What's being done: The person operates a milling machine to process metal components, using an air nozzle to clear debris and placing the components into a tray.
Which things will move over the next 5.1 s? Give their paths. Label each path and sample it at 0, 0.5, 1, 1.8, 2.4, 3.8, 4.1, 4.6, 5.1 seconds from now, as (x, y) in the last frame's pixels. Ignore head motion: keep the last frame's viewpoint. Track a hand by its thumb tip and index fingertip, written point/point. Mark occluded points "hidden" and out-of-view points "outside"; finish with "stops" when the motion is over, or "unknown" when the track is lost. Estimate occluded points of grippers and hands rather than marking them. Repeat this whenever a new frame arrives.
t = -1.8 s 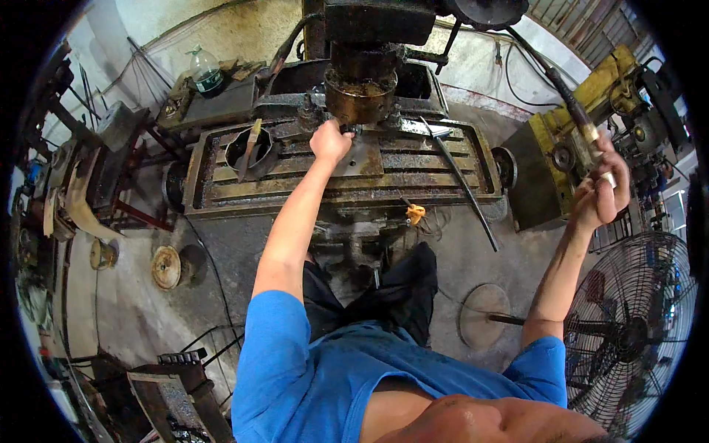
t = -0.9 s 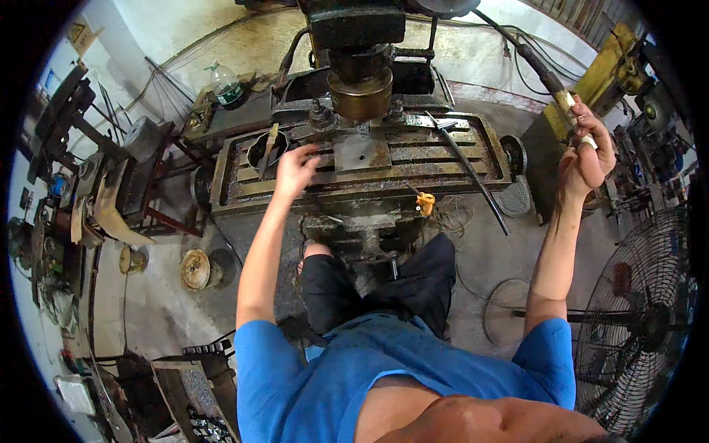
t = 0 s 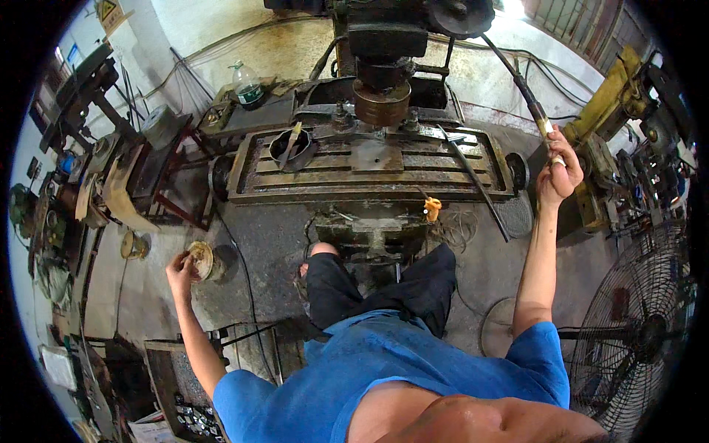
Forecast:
long feed lever with pale grip: (526, 95) (531, 92) (540, 84) (559, 35) (583, 36) (583, 36) (583, 36) hidden hidden
orange air blow gun: (432, 207) (432, 207) (432, 207) (432, 207) (434, 206) (320, 273) (325, 273) (403, 167) (455, 166)
small square metal block: hidden hidden hidden hidden hidden (265, 248) (266, 257) (312, 218) (377, 150)
left hand: (190, 256)/(190, 251) (169, 327)/(167, 327) (212, 387)/(214, 390) (200, 384)/(201, 387) (203, 388)/(200, 389) (265, 257)/(264, 235) (269, 263)/(265, 241) (318, 229)/(311, 205) (371, 159)/(374, 145)
right hand: (555, 165)/(552, 145) (564, 162)/(561, 137) (581, 140)/(576, 119) (644, 104)/(645, 84) (427, 217)/(427, 215) (348, 290)/(347, 276) (352, 292)/(353, 280) (413, 183)/(417, 180) (454, 184)/(440, 174)

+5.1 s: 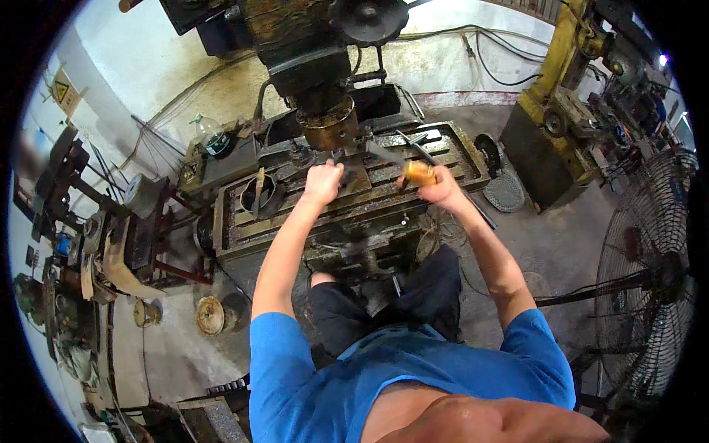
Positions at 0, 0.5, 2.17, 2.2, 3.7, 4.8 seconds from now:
long feed lever with pale grip: hidden hidden (482, 54) (482, 54) (482, 61) (471, 72)
orange air blow gun: (417, 173) (409, 215) stops
flat oil brush: (258, 190) (258, 190) (258, 190) (258, 190) (307, 177) (334, 170)
small square metal block: (341, 174) (340, 180) (335, 160) (336, 159) hidden hidden
left hand: (338, 185)/(337, 170) (337, 183)/(336, 173) (341, 165)/(328, 167) (341, 165)/(328, 166) (291, 187)/(292, 185) (320, 178)/(321, 178)
right hand: (422, 190)/(405, 184) (417, 226)/(418, 218) (553, 105)/(541, 88) (553, 103)/(541, 86) (541, 120)/(534, 101) (524, 141)/(519, 123)

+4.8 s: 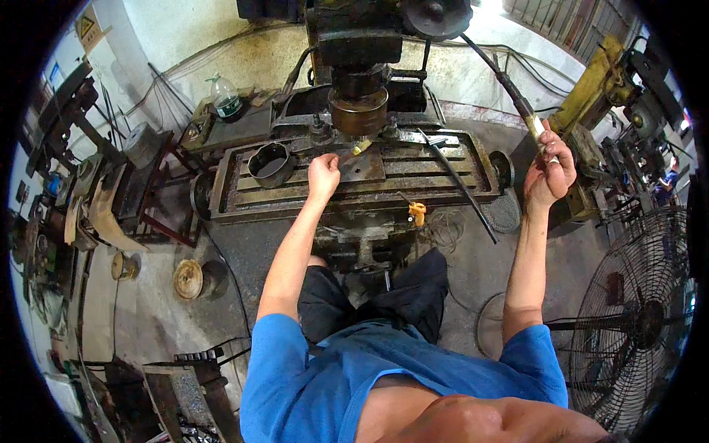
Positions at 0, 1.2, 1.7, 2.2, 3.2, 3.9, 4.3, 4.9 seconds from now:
long feed lever with pale grip: (512, 91) (522, 87) hidden hidden (542, 11) stops
orange air blow gun: (417, 210) (417, 210) (417, 210) (417, 210) (438, 198) (375, 228) (309, 299) (309, 301)
flat oil brush: (352, 153) (351, 155) (353, 147) (334, 147) (269, 160) stops
left hand: (336, 159)/(337, 158) (338, 166)/(332, 165) (342, 158)/(335, 159) (319, 160)/(313, 161) (207, 220)/(203, 211) (224, 289)/(225, 285) (245, 294)/(247, 283) (212, 427)/(208, 426)
right hand: (548, 166)/(547, 148) (562, 139)/(559, 129) (598, 81)/(589, 82) unknown

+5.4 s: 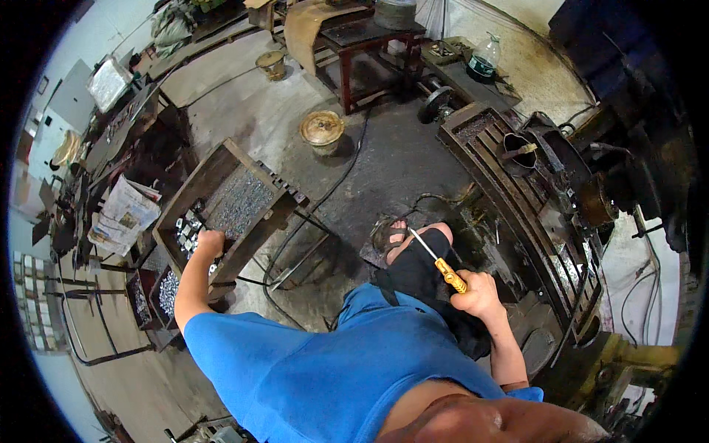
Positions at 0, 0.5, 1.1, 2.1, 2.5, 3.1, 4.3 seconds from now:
orange air blow gun: (450, 275) (451, 272) (450, 274) (487, 252) (531, 281) (560, 264) (544, 293)
small square metal block: hidden hidden (216, 209) (465, 179) (532, 204) (549, 215) (558, 207)
left hand: (218, 246)/(219, 243) (218, 234)/(218, 231) (226, 211)/(219, 208) (472, 193)/(464, 173) (538, 214)/(529, 208) (547, 219)/(550, 208) (556, 214)/(555, 203)
right hand: (458, 296)/(461, 281) (457, 292)/(460, 279) (457, 292)/(457, 273) (493, 280)/(494, 273) (532, 307)/(532, 305) (556, 286)/(556, 286) (656, 328)/(668, 313)

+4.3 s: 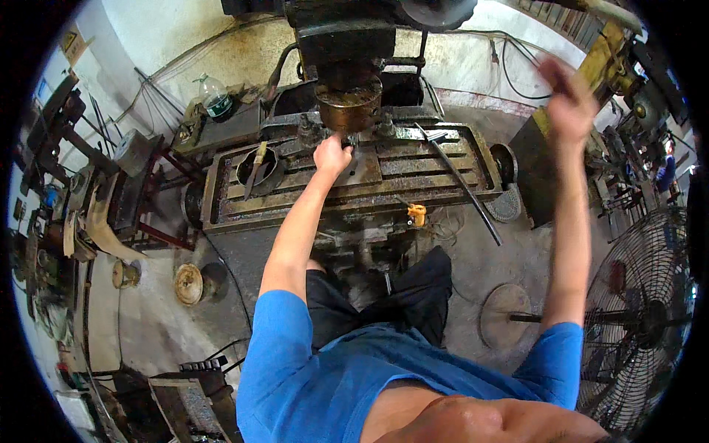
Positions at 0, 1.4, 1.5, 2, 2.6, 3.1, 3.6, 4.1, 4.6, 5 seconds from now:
long feed lever with pale grip: (587, 3) (535, 76) (536, 78) (530, 85) (522, 94) (516, 86) (528, 77) (545, 68) (562, 19) (573, 13)
left hand: (351, 148)/(342, 142) (329, 154)/(323, 143) (309, 166)/(304, 155) (237, 217)/(235, 208) (169, 296)/(168, 293) (194, 407)/(192, 412) (224, 426)/(220, 426) (223, 424)/(224, 425) (158, 383)/(157, 384) (179, 309)/(186, 307)
right hand: (556, 101)/(550, 70) (583, 156)/(584, 149) (582, 157)/(584, 150) (569, 167)/(570, 159) (554, 172)/(553, 167) (557, 156)/(554, 154) (579, 131)/(570, 117) (603, 115)/(588, 96) (631, 116)/(637, 93) (425, 223)/(421, 218)

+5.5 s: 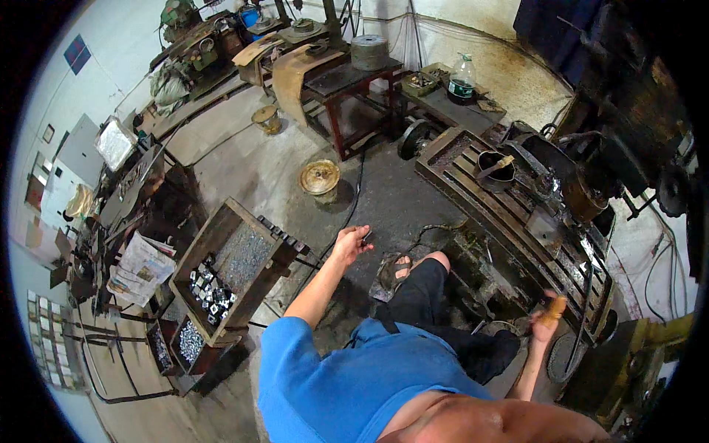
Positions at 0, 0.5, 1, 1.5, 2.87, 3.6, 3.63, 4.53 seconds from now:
orange air blow gun: (553, 308) (421, 289) (530, 267) (557, 252) (548, 301) stops
small square metal block: (366, 236) (380, 251) (361, 237) (449, 244) (551, 218) (549, 212) (549, 211) hidden
left hand: (367, 226)/(368, 230) (380, 242)/(380, 243) (357, 231)/(358, 230) (452, 232)/(449, 235) (552, 221)/(550, 212) (549, 219)/(542, 209) (549, 218)/(541, 209) (489, 178)/(493, 157)
right hand: (533, 312)/(541, 297) (436, 302)/(442, 298) (522, 292)/(530, 291) (550, 270)/(553, 273) (561, 339)/(569, 324) unknown

